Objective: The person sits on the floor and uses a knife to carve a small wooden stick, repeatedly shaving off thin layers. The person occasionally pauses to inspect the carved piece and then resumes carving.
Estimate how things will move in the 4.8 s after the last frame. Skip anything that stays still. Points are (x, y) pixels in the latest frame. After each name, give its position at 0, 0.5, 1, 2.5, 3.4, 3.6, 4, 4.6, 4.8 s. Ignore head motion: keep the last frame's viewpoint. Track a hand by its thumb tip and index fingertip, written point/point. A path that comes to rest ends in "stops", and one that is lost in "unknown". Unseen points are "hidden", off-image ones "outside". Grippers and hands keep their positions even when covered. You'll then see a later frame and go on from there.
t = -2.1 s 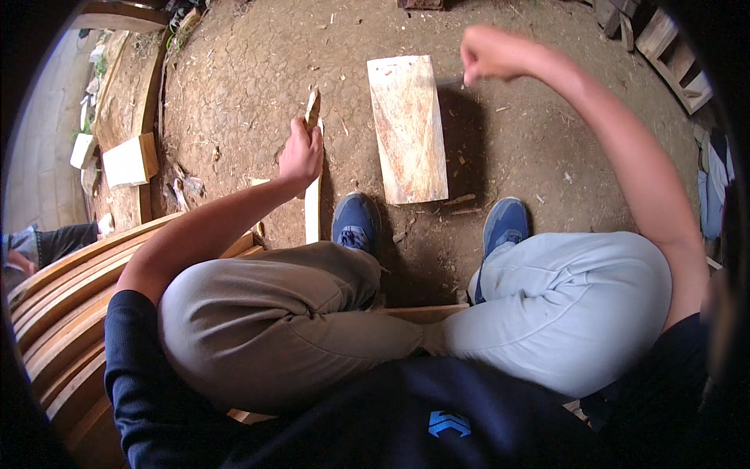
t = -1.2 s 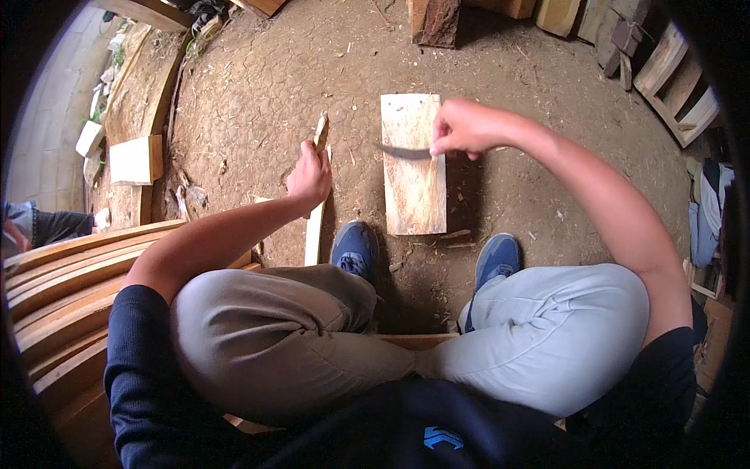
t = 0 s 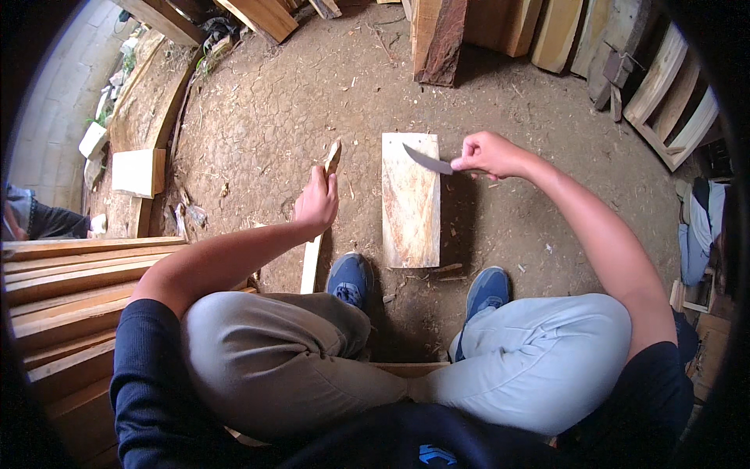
curved knife with wooden handle: (446, 168) (450, 142) (428, 152) (434, 155) (434, 155) (434, 155) (444, 158) (452, 153) (445, 160)
small wooden stick: (327, 171) (335, 167) (363, 180) (380, 212) (375, 219) (372, 222) (377, 217) (373, 213) (375, 208)
left hand: (332, 177)/(323, 175) (340, 169)/(332, 173) (373, 181)/(357, 193) (407, 208)/(395, 211) (400, 205)/(385, 218) (398, 206)/(387, 216) (390, 225)/(387, 208) (384, 219)/(372, 207) (383, 217)/(372, 206)
right hand: (458, 158)/(475, 162) (457, 145)/(463, 143) (432, 166)/(434, 144) (425, 193)/(420, 183) (443, 163)/(453, 153) (444, 160)/(451, 136) (450, 171)/(450, 152) (460, 152)/(465, 137) (460, 159)/(460, 142)

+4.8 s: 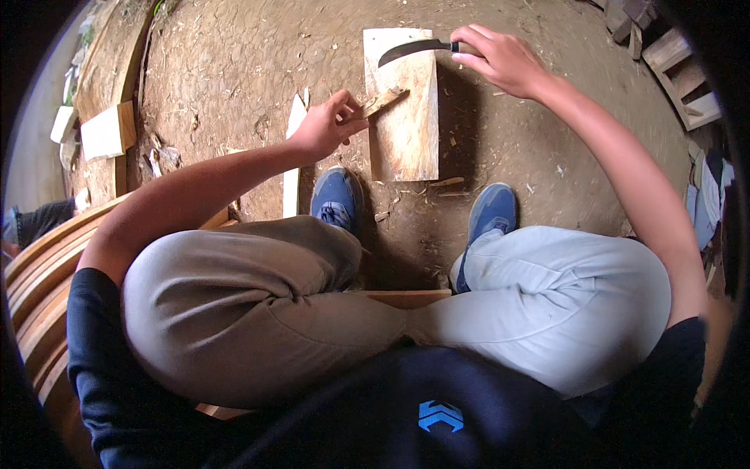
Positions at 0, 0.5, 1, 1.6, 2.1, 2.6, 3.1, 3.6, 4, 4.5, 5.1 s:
curved knife with wooden handle: (443, 46) (438, 75) (428, 95) (442, 88) (431, 96) (442, 93) (425, 93) (438, 100) (443, 69) (447, 44) (444, 37)
small wooden stick: (359, 115) (363, 109) (366, 108) (367, 108) (367, 108) (365, 108) (365, 109) (362, 110) (366, 108) (396, 113) (395, 114)
left hand: (369, 124)/(356, 113) (364, 118)/(357, 108) (366, 119)/(359, 107) (368, 118)/(361, 104) (368, 119)/(361, 107) (367, 119)/(359, 107) (368, 120)/(360, 107) (364, 118)/(357, 106) (365, 119)/(356, 110) (401, 121)/(386, 111) (402, 121)/(388, 108)
right hand: (462, 56)/(460, 37) (475, 90)/(472, 71) (472, 97)/(470, 79) (477, 87)/(479, 99) (475, 94)/(473, 78) (475, 90)/(478, 102) (471, 96)/(468, 78) (470, 91)/(471, 108) (469, 68)/(475, 83) (431, 91)/(459, 83) (434, 82)/(451, 73)

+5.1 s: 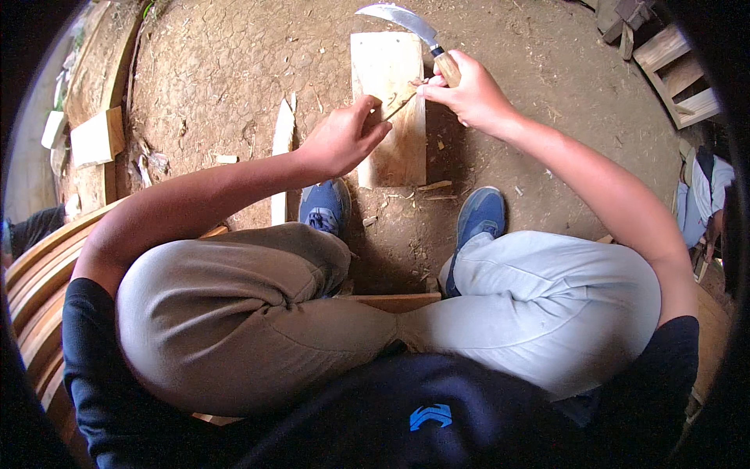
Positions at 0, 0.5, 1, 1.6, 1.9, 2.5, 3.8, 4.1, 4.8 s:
curved knife with wooden handle: (431, 42) (436, 75) (428, 92) (430, 99) (419, 79) (429, 92) (431, 93) (428, 91) (437, 96)
small wooden stick: (382, 120) (353, 133) (351, 135) (365, 139) (365, 138) (363, 138) (372, 139) (372, 139) (382, 138)
left hand: (389, 127)/(374, 113) (370, 115)/(352, 134) (378, 117)/(358, 138) (392, 120)/(376, 145) (390, 117)/(374, 145) (390, 115)/(375, 139) (392, 115)/(385, 133) (391, 115)/(381, 136) (396, 117)/(386, 142)
right hand: (421, 86)/(438, 78) (435, 92)/(450, 98) (440, 102)/(454, 107) (449, 111)/(463, 110) (447, 103)/(449, 96) (453, 112)/(459, 108) (457, 110)/(462, 110) (455, 106)/(459, 105) (467, 115)/(472, 113)

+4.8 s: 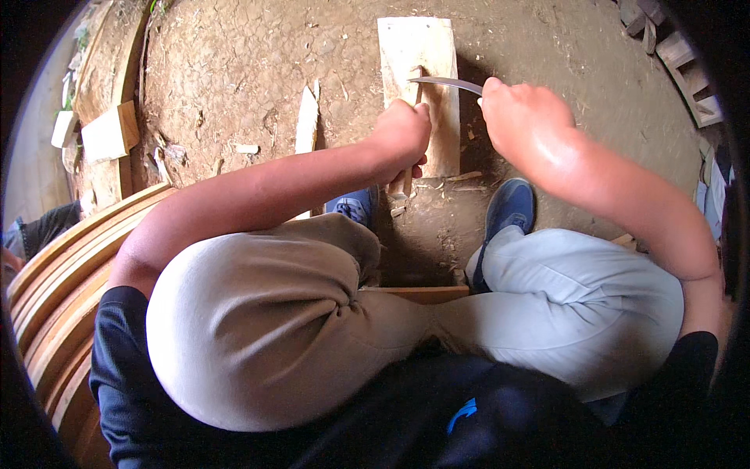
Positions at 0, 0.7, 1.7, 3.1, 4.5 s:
curved knife with wooden handle: (471, 87) (460, 74) (457, 86) (467, 85) (465, 81)
right hand: (502, 108)/(507, 105) (486, 97)/(490, 90) (495, 107)/(500, 97) (502, 108)/(507, 99) (497, 96)/(499, 93)

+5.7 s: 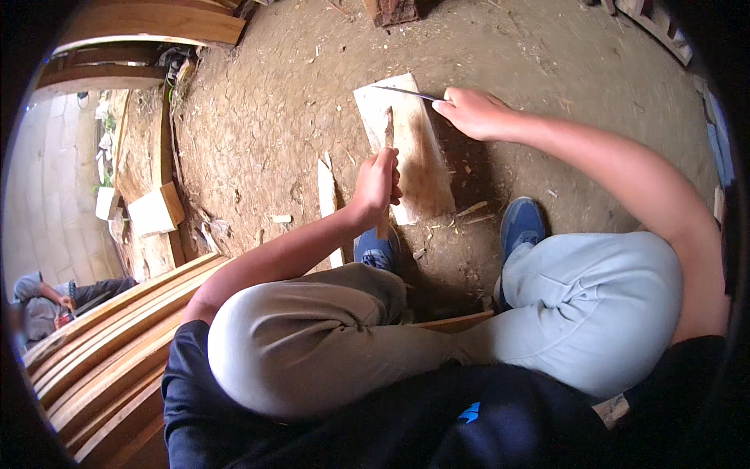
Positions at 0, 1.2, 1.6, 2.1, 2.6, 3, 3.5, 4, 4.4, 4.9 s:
curved knife with wooden handle: (429, 97) (413, 114) (407, 110) stops
small wooden stick: (387, 172) (395, 160) (388, 167) (386, 172) (391, 174) (396, 177) (407, 131) (381, 122) outside (648, 174)
left hand: (393, 149)/(396, 167) (389, 132)/(395, 173) (375, 129)/(391, 169) (374, 132)/(387, 171) (377, 129)/(392, 175) (373, 126)/(407, 169) (407, 139)/(418, 147) (379, 143)/(387, 145) (445, 226)/(457, 214) (413, 217)/(421, 208)
right hand: (440, 105)/(458, 109) (426, 110)/(424, 99) (401, 116)/(393, 122) (397, 111)/(390, 122) (396, 109)/(390, 119) (395, 146)/(386, 134) (408, 98)/(414, 94) (366, 106)/(370, 97) unknown

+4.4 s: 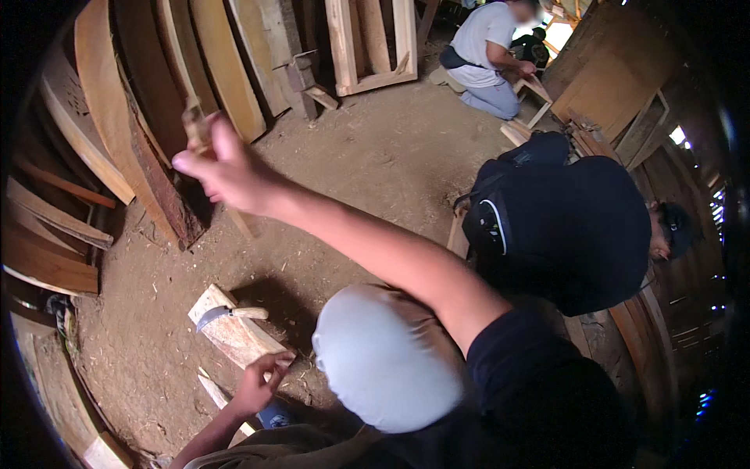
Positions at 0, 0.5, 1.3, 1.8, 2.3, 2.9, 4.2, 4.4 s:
small wooden stick: (218, 174) (356, 232) (227, 322) (231, 329) (254, 297) stops
left hand: (285, 369)/(288, 357) (266, 377)/(268, 368) (191, 334)/(190, 322) (209, 348)/(210, 336) (188, 351)/(192, 344) (194, 346)/(198, 342) (215, 354)/(219, 351) (216, 358)/(220, 357)
right hand: (184, 153)/(197, 145) (353, 246)/(354, 209) (226, 339)/(206, 328) (227, 344)/(222, 331) (214, 352)/(200, 346) (200, 325)/(192, 327) (236, 346)/(221, 344) (234, 348)/(223, 345)

